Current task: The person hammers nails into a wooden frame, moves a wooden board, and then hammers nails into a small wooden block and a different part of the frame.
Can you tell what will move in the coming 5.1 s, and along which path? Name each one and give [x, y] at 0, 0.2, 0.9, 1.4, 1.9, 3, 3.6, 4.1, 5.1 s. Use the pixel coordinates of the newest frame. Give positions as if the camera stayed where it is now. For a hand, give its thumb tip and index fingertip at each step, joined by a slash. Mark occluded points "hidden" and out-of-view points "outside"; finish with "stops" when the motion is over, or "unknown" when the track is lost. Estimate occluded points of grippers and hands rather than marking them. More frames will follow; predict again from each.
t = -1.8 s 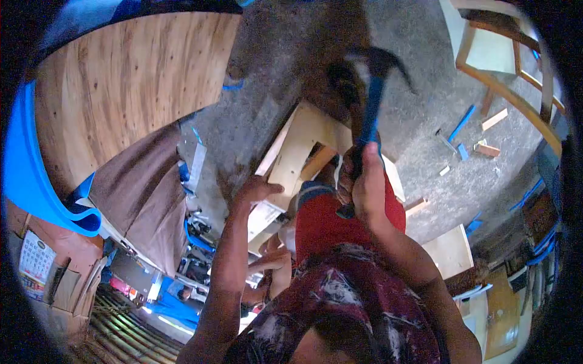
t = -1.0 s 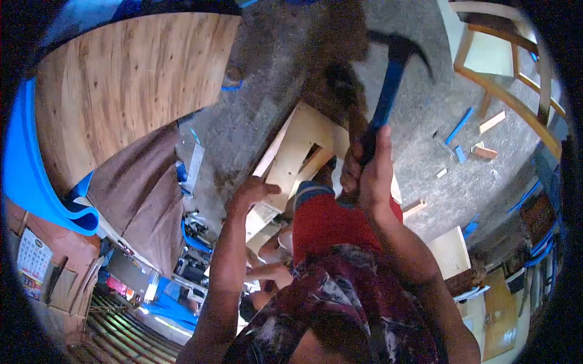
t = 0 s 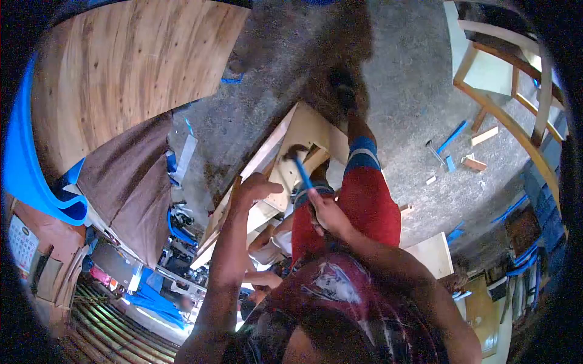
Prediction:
claw hammer with blue handle: [304, 175] [354, 119] [314, 159] [342, 121] [291, 148] [274, 153] [270, 147] [272, 151] [306, 160]
left hand: [280, 188]/[270, 188] [280, 191]/[268, 189] [279, 190]/[267, 187] [284, 195]/[270, 181] [279, 184]/[269, 186] [250, 181]/[250, 178] stops
right hand: [318, 183]/[315, 208] [350, 157]/[333, 184] [318, 175]/[318, 198] [344, 142]/[335, 168] [309, 161]/[317, 155] [293, 152]/[296, 146] [286, 146]/[288, 140] [289, 147]/[293, 140] [316, 174]/[322, 159]

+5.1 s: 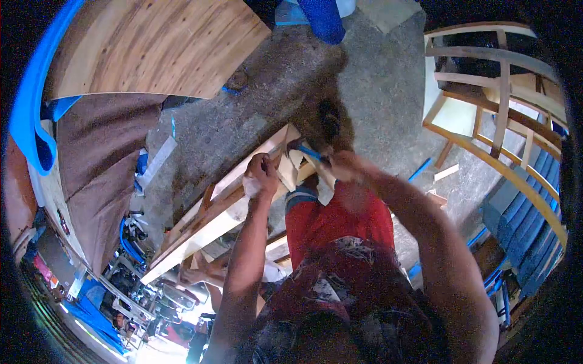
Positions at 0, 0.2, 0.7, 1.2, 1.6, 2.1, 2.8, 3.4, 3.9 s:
claw hammer with blue handle: [312, 154] [312, 154] [347, 146] [332, 150] [319, 165] [375, 140] [346, 151] [314, 169] [338, 170]
left hand: [266, 158]/[265, 156] [268, 158]/[267, 156] [269, 158]/[267, 162] [265, 164]/[264, 167] [263, 168]/[263, 168] [262, 168]/[265, 166] [264, 169]/[266, 168] [257, 172]/[257, 171] [255, 176]/[251, 167]
right hand: [322, 165]/[326, 156] [325, 166]/[330, 162] [352, 150]/[338, 166] [342, 157]/[337, 176] [325, 175]/[327, 191] [364, 147]/[354, 157] [351, 160]/[342, 177] [320, 179]/[318, 199] [338, 176]/[338, 192]

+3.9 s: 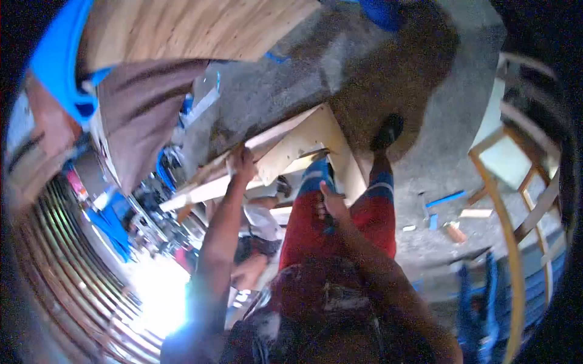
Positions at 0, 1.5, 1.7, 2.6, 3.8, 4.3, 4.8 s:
claw hammer with blue handle: [325, 177] [102, 124] [113, 164] [123, 210] [151, 203] stops
left hand: [250, 157]/[249, 148] [155, 165]/[152, 162] [144, 172]/[144, 167] [124, 207]/[125, 203] [160, 206]/[162, 205] [163, 202]/[166, 201] [163, 201]/[166, 200]
right hand: [321, 184]/[318, 199] [106, 126]/[108, 121] [115, 166]/[117, 162] [121, 210]/[123, 206] [148, 204]/[148, 201] stops

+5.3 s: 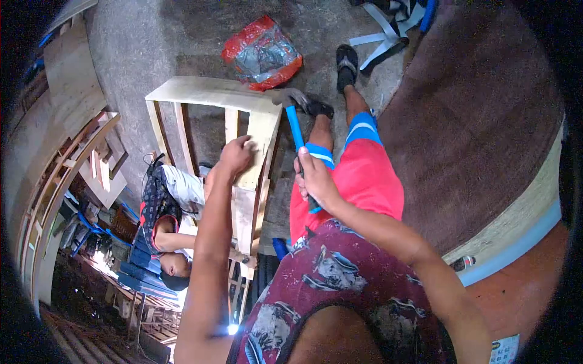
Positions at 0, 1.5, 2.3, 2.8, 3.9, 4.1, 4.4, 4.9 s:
claw hammer with blue handle: [297, 135] [303, 89] [314, 84] [334, 46] [269, 136] [269, 142] [259, 148] [280, 157]
left hand: [253, 144]/[250, 144] [241, 152]/[236, 160] [241, 149]/[233, 160] [238, 149]/[233, 160] [239, 154]/[239, 159] [240, 159]/[241, 159] [240, 160]/[242, 158] [241, 164]/[243, 161]
right hand: [302, 150]/[298, 173] [309, 114]/[302, 142] [321, 111]/[309, 144] [331, 73]/[315, 106] [287, 146]/[291, 143] [284, 147]/[285, 143] [276, 150]/[277, 144] [291, 171]/[301, 162]

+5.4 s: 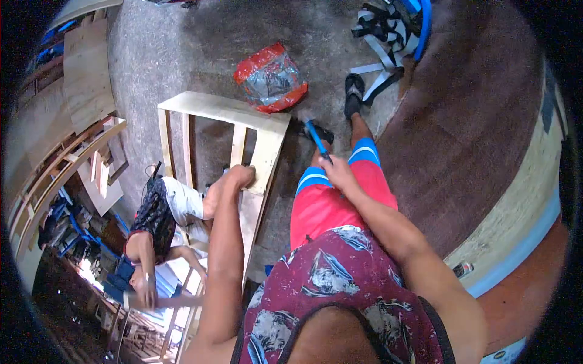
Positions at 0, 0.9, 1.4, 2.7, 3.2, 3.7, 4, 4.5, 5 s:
claw hammer with blue handle: [318, 141] [321, 100] [352, 72] [372, 109] [326, 140] [299, 165] [327, 144] [285, 163] [282, 153]
left hand: [250, 169]/[245, 175] [240, 176]/[241, 165] [244, 164]/[241, 179] [247, 168]/[245, 175] [251, 164]/[244, 176] [246, 165]/[242, 177] [246, 165]/[244, 166] [302, 165]/[321, 159] [293, 174]/[303, 166]
right hand: [319, 162]/[322, 163] [327, 113]/[324, 137] [349, 93]/[335, 113] [352, 137]/[334, 156] [321, 165]/[316, 184] [314, 172]/[312, 192] [324, 162]/[328, 170] [312, 188]/[315, 182] [295, 183]/[299, 182]

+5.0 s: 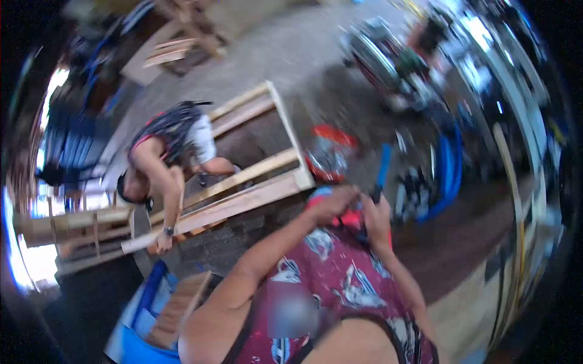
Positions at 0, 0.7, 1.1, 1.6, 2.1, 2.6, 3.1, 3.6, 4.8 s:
claw hammer with blue handle: [382, 173] [365, 200] [361, 198] [350, 201] [347, 202] [351, 201] [370, 200] [344, 202] [384, 199]
left hand: [358, 195]/[362, 199] [314, 184]/[312, 183] [314, 188]/[312, 188] [315, 187]/[314, 187] [315, 187]/[314, 188] [315, 187]/[313, 187] [309, 170]/[297, 170] [297, 173]/[285, 173] [300, 173]/[290, 173]
right hand: [367, 196]/[366, 198] [359, 208]/[354, 214] [361, 206]/[348, 212] [352, 209]/[336, 218] [346, 210]/[334, 220] [352, 210]/[339, 219] [365, 206]/[351, 212] [350, 209]/[337, 219] [377, 205]/[362, 211]

